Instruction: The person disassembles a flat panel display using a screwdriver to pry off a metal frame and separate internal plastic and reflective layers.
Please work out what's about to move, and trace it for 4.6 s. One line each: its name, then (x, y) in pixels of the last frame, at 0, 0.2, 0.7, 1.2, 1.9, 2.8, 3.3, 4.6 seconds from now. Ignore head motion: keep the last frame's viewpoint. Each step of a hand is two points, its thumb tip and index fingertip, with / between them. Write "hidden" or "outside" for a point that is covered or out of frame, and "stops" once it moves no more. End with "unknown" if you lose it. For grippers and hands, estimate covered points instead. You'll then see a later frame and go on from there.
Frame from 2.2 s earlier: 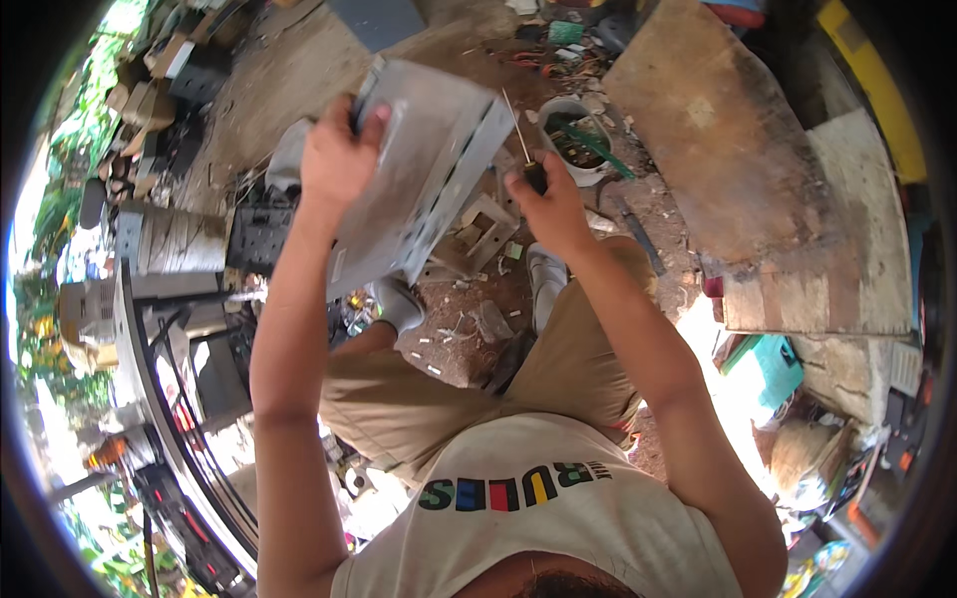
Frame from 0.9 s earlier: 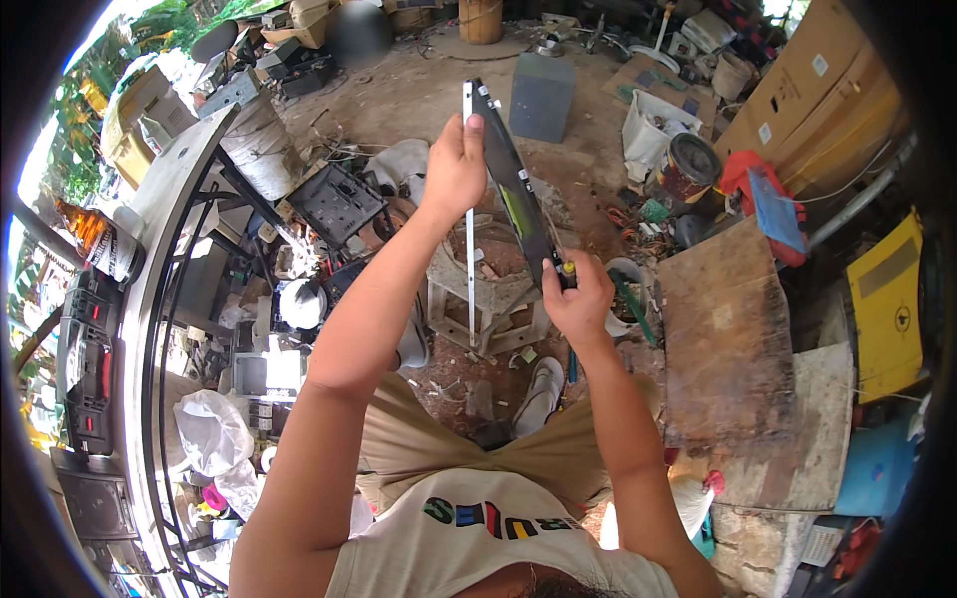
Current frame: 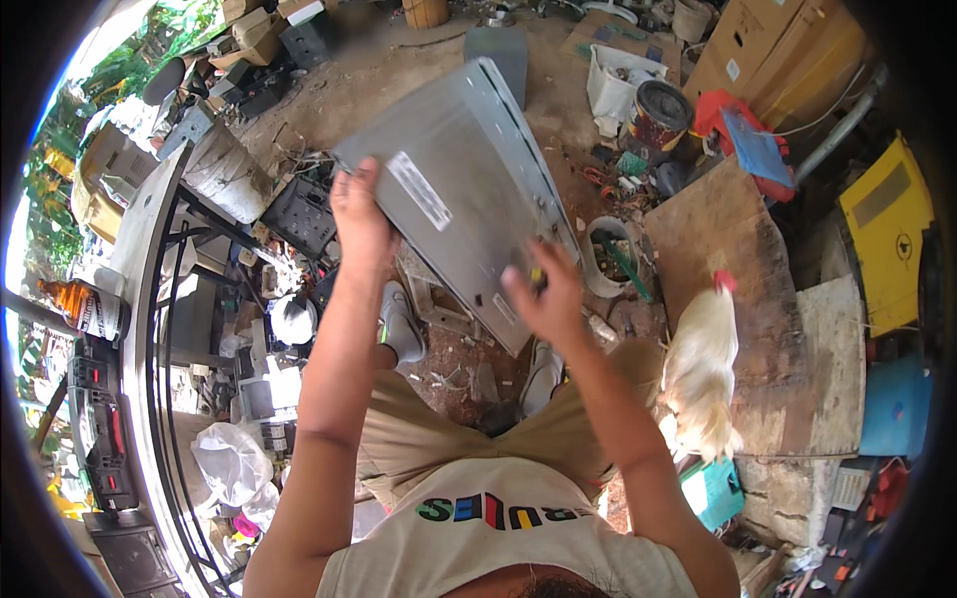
screwdriver with black and yellow handle: (535, 275) (582, 184) (599, 160) (540, 188) (482, 238) (509, 199) (525, 208) (512, 216)
display backlight panel with metal back and white face: (464, 194) (446, 184) (425, 195) (478, 202) (515, 179) (502, 221) (490, 250) (478, 234)
thin silver metal bezel frame: (523, 149) (523, 112) (533, 160) (538, 141) (486, 145) (321, 202) (282, 361) (262, 376)
dark glossy LCD glass sheet: hidden hidden hidden hidden (518, 178) (393, 235) stops
left hand: (360, 160)/(371, 150) (310, 164)/(338, 145) (318, 174)/(329, 150) (451, 183)/(442, 172) (440, 140)/(465, 157) (160, 165)/(183, 164) (214, 416)/(222, 405) (274, 377)/(276, 381)
right hand: (509, 272)/(530, 236) (561, 176)/(579, 149) (577, 156)/(585, 142) (506, 202)/(524, 141) (469, 241)/(496, 190) (475, 206)/(513, 165) (488, 205)/(523, 165) (482, 217)/(511, 171)

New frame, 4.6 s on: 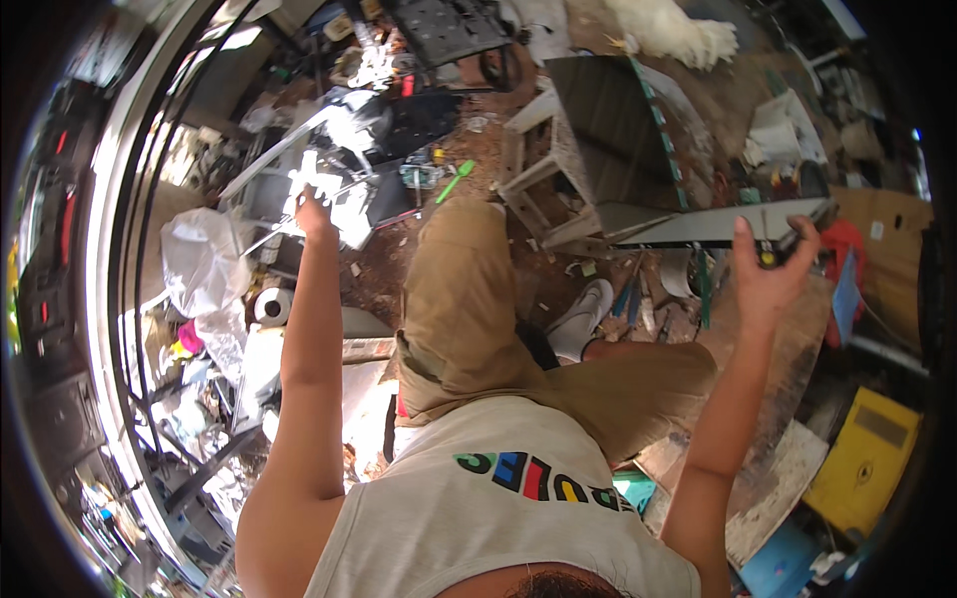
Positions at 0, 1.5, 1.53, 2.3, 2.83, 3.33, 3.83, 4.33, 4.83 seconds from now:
screwdriver with black and yellow handle: (766, 250) (812, 335) (813, 332) (810, 325) (810, 350) (748, 368) (773, 350) (796, 348) (781, 362)
display backlight panel with metal back and white face: (721, 226) (747, 253) (747, 249) (768, 251) (764, 273) (758, 195) (734, 160) (755, 261) (749, 256)
dark glossy LCD glass sheet: (616, 132) (441, 24) (435, 25) (442, 28) stops
left hand: (313, 179)/(311, 183) (407, 12)/(392, 18) (405, 11)/(392, 19) (522, 26)/(520, 29) (678, 279)/(682, 292) (679, 177)/(682, 165) (653, 152)/(652, 145) (680, 284)/(723, 284) (679, 305)/(721, 315)
right hand: (741, 220)/(794, 216) (811, 307)/(832, 306) (811, 307)/(833, 306) (805, 288)/(840, 284) (804, 327)/(806, 324) (760, 349)/(760, 337) (775, 326)/(782, 304) (786, 321)/(780, 313) (774, 339)/(775, 324)

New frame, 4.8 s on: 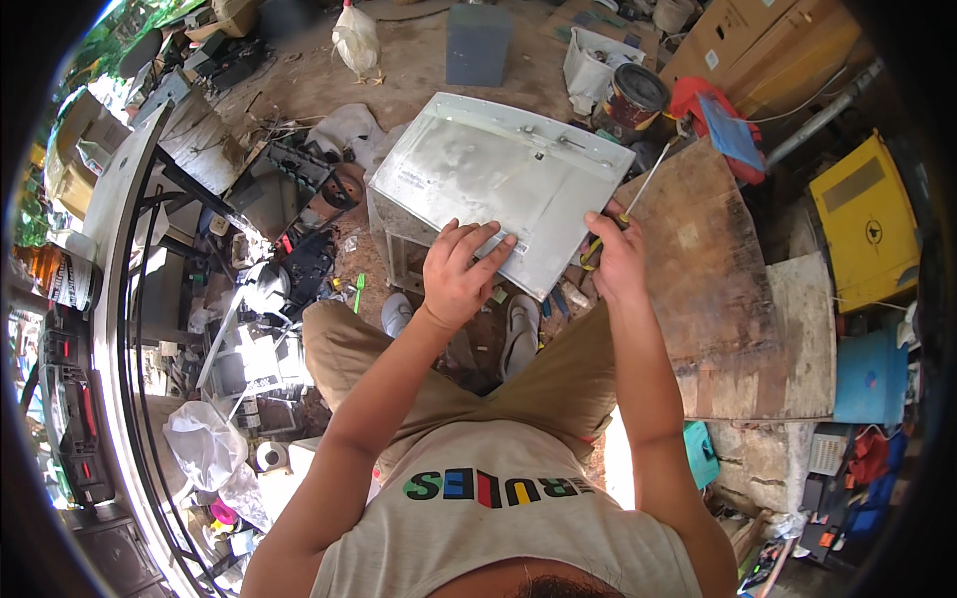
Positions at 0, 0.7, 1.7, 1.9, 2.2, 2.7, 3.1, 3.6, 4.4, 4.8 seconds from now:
screwdriver with black and yellow handle: (619, 223) (600, 175) (643, 174) (636, 176) (533, 273) (495, 277) (532, 232) (508, 185) (631, 237) (653, 252)
display backlight panel with metal back and white face: (501, 182) (516, 183) (502, 166) (509, 167) (475, 163) (450, 157) (431, 173) (438, 203) (443, 199) (446, 203)
left hand: (487, 260)/(513, 238) (465, 230)/(486, 202) (416, 142)/(428, 138) (419, 139)/(431, 133) (410, 128)/(419, 123) (416, 136)/(406, 131) (403, 145)/(376, 155) (425, 198)/(383, 191) (519, 186)/(510, 164) (525, 190)/(517, 176)
right hand: (589, 214)/(584, 203) (559, 161)/(559, 170) (612, 156)/(612, 148) (604, 160)/(604, 153) (504, 263)/(520, 223) (478, 271)/(488, 246) (523, 218)/(520, 206) (502, 190)/(491, 177) (636, 223)/(633, 199) (639, 216)/(609, 208)

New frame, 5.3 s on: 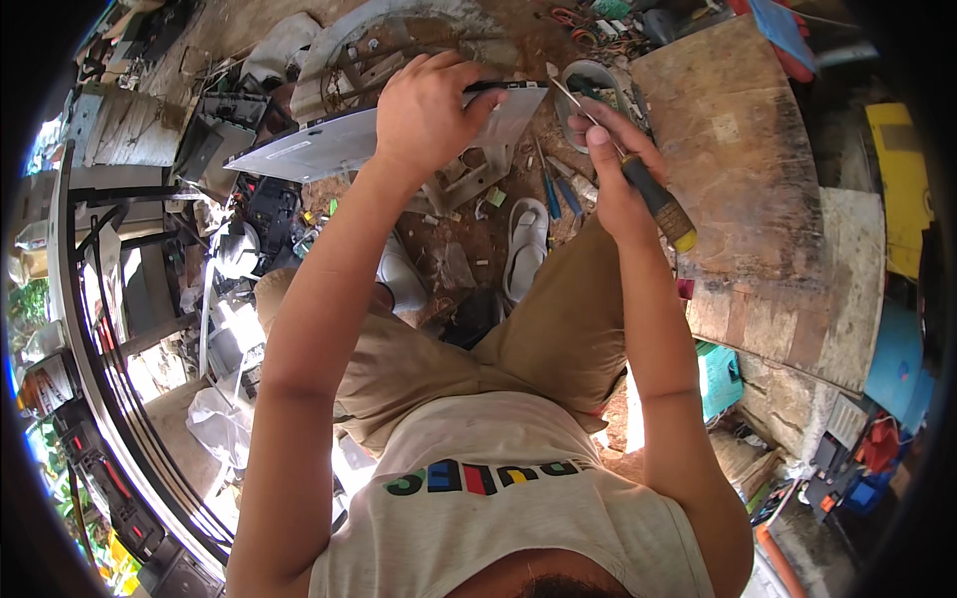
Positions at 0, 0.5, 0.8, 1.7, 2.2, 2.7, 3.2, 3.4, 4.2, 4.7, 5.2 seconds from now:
screwdriver with black and yellow handle: (643, 179) (647, 162) (648, 155) (640, 148) (573, 178) (598, 155) (601, 160) (589, 166) outside (641, 53) (519, 167)
left hand: (497, 92)/(484, 77) (497, 93)/(485, 78) (497, 93)/(488, 77) (498, 92)/(487, 78) (493, 81)/(481, 72) (494, 76)/(477, 62) (497, 76)/(478, 59) (495, 75)/(478, 62) (478, 66)/(477, 62) (396, 82)/(413, 70) (395, 91)/(412, 74)
right hand: (592, 123)/(586, 101) (585, 109)/(588, 101) (573, 112)/(578, 112) (563, 107)/(571, 113) (531, 109)/(551, 114) (525, 88)/(549, 87) (522, 82)/(547, 87) (523, 84)/(546, 91) (517, 55)/(544, 48) (526, 50)/(550, 57) (422, 103)/(444, 104)

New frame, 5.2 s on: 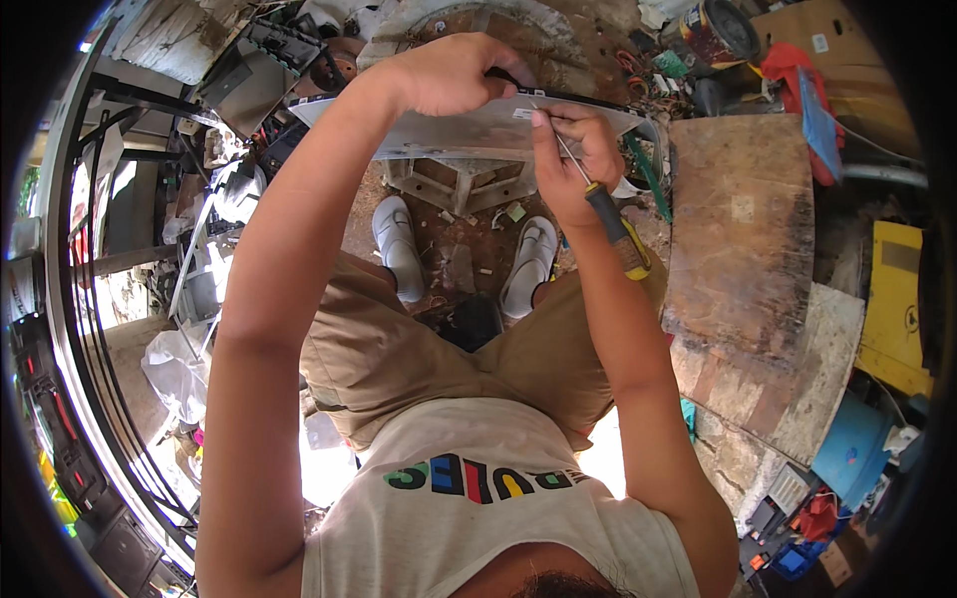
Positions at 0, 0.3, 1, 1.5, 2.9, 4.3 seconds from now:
screwdriver with black and yellow handle: (606, 209) (593, 206) (601, 202) (646, 167) (661, 164) (494, 212)
display backlight panel with metal back and white face: (467, 127) (461, 128) (463, 131) (459, 134) (443, 125) (437, 128)
left hand: (506, 91)/(522, 80) (500, 95)/(519, 76) (502, 96)/(518, 77) (501, 104)/(518, 85) (399, 87)/(410, 72) (408, 97)/(412, 81)
right hand: (534, 114)/(556, 125) (525, 115)/(548, 125) (529, 109)/(549, 118) (542, 114)/(564, 112) (526, 78)/(551, 88) (438, 107)/(450, 119)

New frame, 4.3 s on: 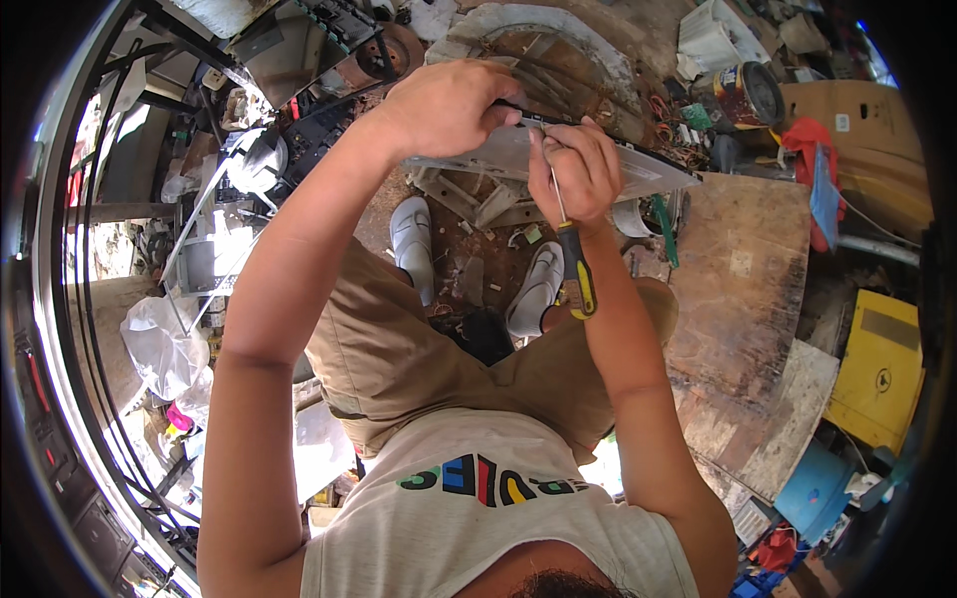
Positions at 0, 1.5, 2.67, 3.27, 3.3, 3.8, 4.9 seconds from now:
screwdriver with black and yellow handle: (571, 248) (637, 234) (535, 200) (514, 220) (512, 221) (582, 47) (529, 183)
display backlight panel with metal back and white face: (531, 154) (519, 152) (507, 142) (507, 146) (507, 145) (502, 143) (521, 141)
left hand: (509, 115)/(511, 99) (434, 108)/(433, 92) (440, 104)/(434, 96) (440, 107)/(437, 92) (440, 106)/(437, 91) (447, 105)/(440, 89) (452, 98)/(445, 85)
right hand: (537, 135)/(551, 151) (548, 126)/(574, 136) (447, 116)/(467, 117) (450, 116)/(463, 125) (451, 116)/(463, 125) (457, 99)/(478, 91) (453, 102)/(472, 100)

